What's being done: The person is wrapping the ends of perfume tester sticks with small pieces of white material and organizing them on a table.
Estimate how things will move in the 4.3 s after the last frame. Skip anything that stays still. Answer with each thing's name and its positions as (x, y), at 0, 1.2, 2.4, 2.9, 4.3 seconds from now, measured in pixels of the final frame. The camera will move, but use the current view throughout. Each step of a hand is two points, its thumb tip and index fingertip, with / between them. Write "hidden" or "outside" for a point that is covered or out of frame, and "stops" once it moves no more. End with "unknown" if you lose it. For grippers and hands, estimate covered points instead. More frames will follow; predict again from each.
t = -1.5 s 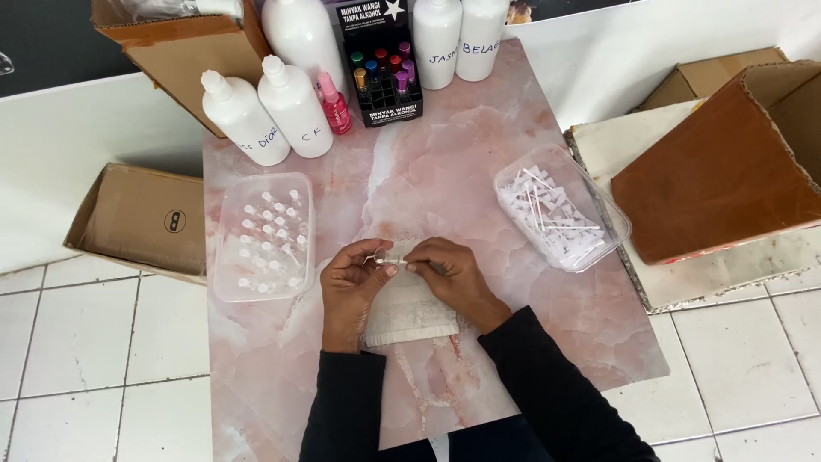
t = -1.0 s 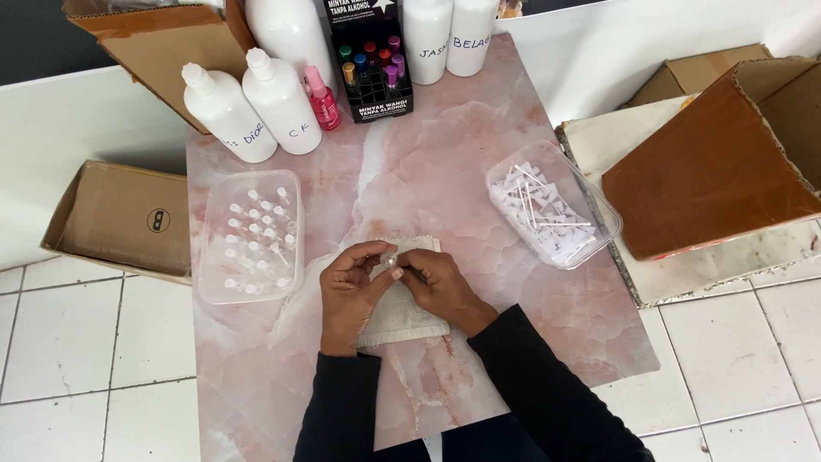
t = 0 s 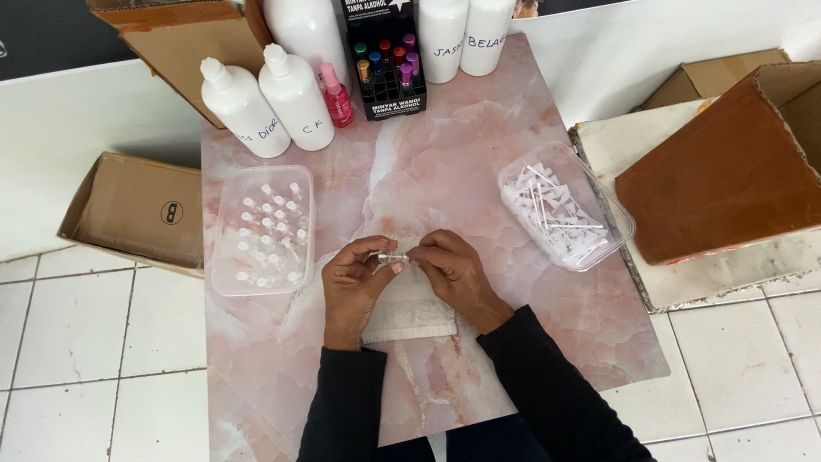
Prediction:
white tester stick: (398, 258) (398, 253) (407, 258) (420, 234) (461, 239)
left hand: (406, 266)/(387, 246) (389, 260)/(380, 243) (397, 259)/(379, 236) (383, 251)/(365, 236) (406, 274)/(398, 260)
right hand: (415, 252)/(406, 256) (415, 253)/(406, 248) (419, 254)/(408, 256) (435, 243)/(430, 239) (413, 284)/(413, 278)

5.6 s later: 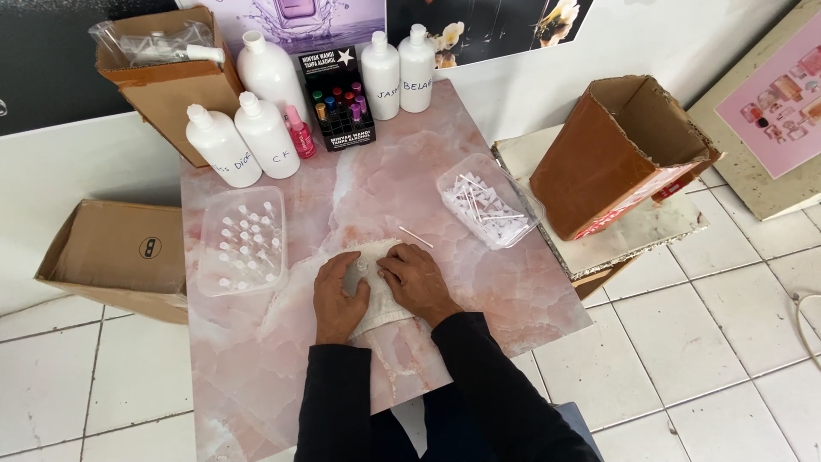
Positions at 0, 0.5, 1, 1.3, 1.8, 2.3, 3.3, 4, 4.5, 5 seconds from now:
white tester stick: hidden hidden hidden (447, 211) (406, 212) stops
small white vial cap: hidden hidden hidden hidden hidden (483, 188) (351, 244) (357, 244) (362, 254) hidden
left hand: (365, 279)/(360, 254) (341, 266)/(339, 256) (487, 218)/(494, 212) (488, 228)/(484, 225) (489, 224)/(491, 216) (485, 200)/(485, 182) (354, 243)/(341, 234) (364, 249)/(355, 240) (372, 270)/(363, 257) (366, 267)/(361, 258)
right hand: (381, 269)/(378, 265) (392, 260)/(388, 260) (496, 222)/(490, 222) (497, 224)/(490, 226) (499, 211)/(493, 197) (486, 187)/(487, 182) (356, 247)/(353, 243) (360, 251)/(356, 238) (363, 253)/(359, 242) (359, 260)/(351, 255)

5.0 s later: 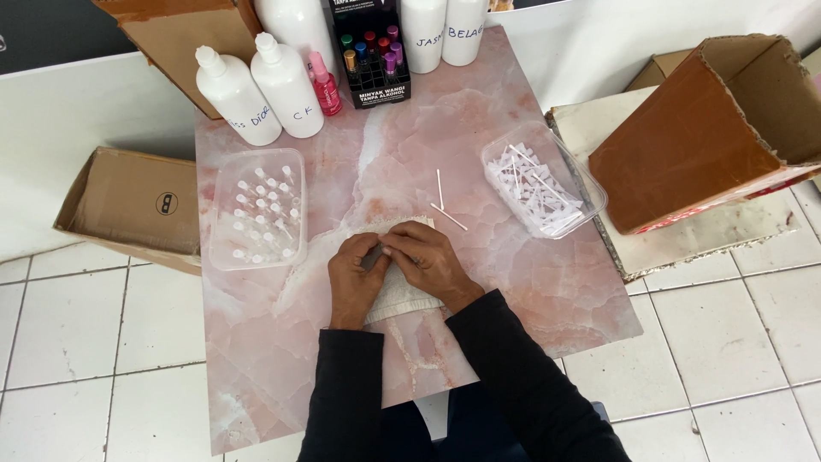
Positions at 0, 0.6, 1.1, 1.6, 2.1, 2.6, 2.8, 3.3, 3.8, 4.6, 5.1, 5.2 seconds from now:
left hand: (392, 250)/(387, 239) (394, 252)/(385, 237) (392, 252)/(388, 241) (392, 252)/(385, 243) (391, 254)/(383, 233) (381, 255)/(372, 227) (344, 262)/(343, 240) (247, 256)/(237, 235) (307, 244)/(284, 230) (377, 247)/(378, 239) (383, 256)/(373, 240) (383, 254)/(375, 240)
right hand: (385, 245)/(377, 240) (385, 248)/(380, 245) (388, 244)/(378, 244) (385, 244)/(378, 247) (385, 248)/(380, 242) (381, 245)/(377, 243) (367, 238)/(365, 233) (276, 223)/(278, 212) (271, 237)/(267, 232) (365, 240)/(363, 242) (377, 248)/(372, 246) (380, 247)/(371, 238)

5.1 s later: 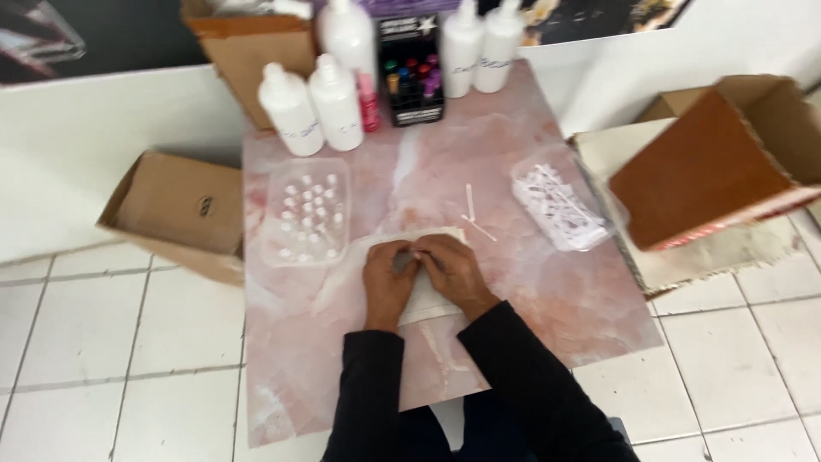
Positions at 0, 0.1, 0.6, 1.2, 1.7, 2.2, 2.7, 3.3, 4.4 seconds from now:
right hand: (419, 251)/(415, 248) (421, 250)/(415, 241) (453, 253)/(466, 240) (422, 246)/(419, 240) (427, 249)/(418, 241) (429, 249)/(416, 245) (427, 248)/(416, 245) (423, 251)/(417, 243) (421, 253)/(413, 245)

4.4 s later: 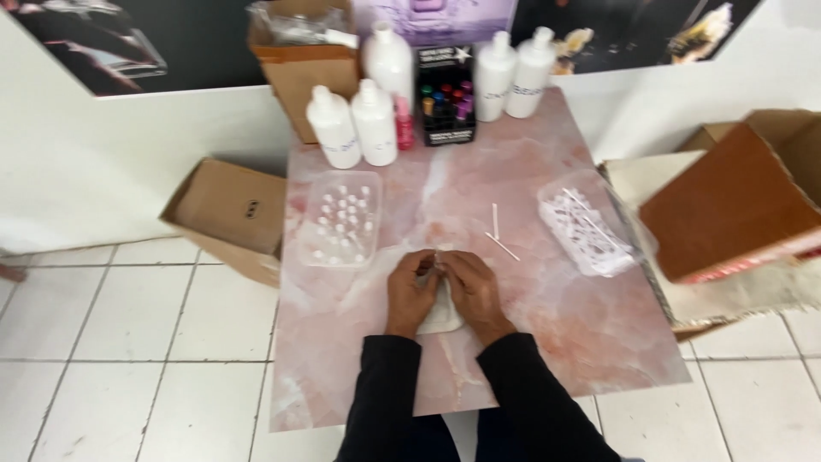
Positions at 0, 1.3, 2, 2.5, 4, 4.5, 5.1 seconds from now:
small clear glass vial: (435, 261) (356, 232) hidden hidden hidden hidden hidden
off-white cloth: (441, 303) (452, 284) stops
left hand: (439, 270)/(435, 253) (420, 268)/(424, 261) (404, 267)/(406, 262) (426, 265)/(435, 258) outside outside/(817, 168) outside
right hand: (445, 264)/(438, 256) (363, 236)/(356, 226) (361, 238)/(355, 227) (437, 267)/(430, 260) (799, 181)/(792, 174) (748, 208)/(751, 196) (714, 197)/(728, 175)

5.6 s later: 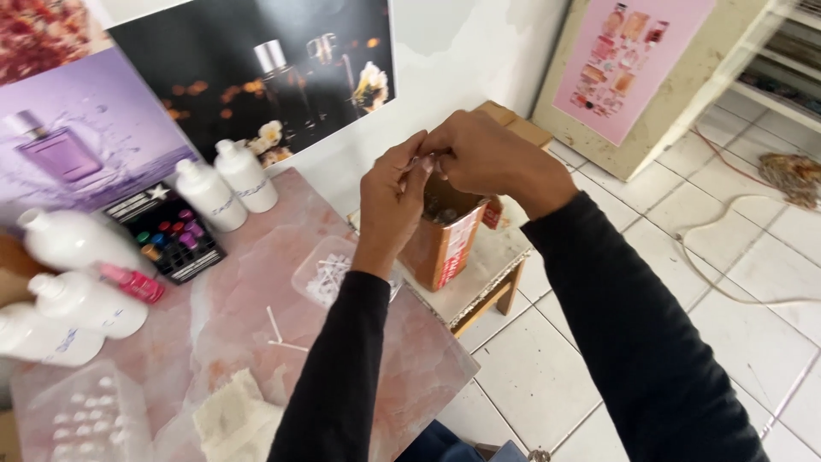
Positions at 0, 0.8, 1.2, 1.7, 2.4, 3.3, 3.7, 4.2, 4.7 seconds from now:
white tester stick: (275, 325) (275, 325) (275, 325) (275, 325) (275, 325) (280, 313) (288, 342) (242, 376) (284, 339)
small clear glass vial: (427, 163) (230, 393) (225, 414) (224, 419) (225, 422) (223, 423) (226, 411) (219, 408) (219, 411)
left hand: (423, 164)/(420, 131) (240, 395)/(224, 383) (232, 421)/(219, 407) (231, 424)/(220, 410) (231, 426)/(218, 412) (228, 427)/(216, 413) (233, 418)/(219, 405) (225, 414)/(215, 402) (224, 413)/(215, 403)
right hand: (440, 165)/(428, 175) (250, 365)/(243, 364) (305, 349)/(307, 343) (305, 346)/(309, 349) (299, 359)/(298, 355) (289, 326)/(297, 324) (295, 350)/(295, 344) (253, 377)/(258, 370) (265, 378)/(268, 363)

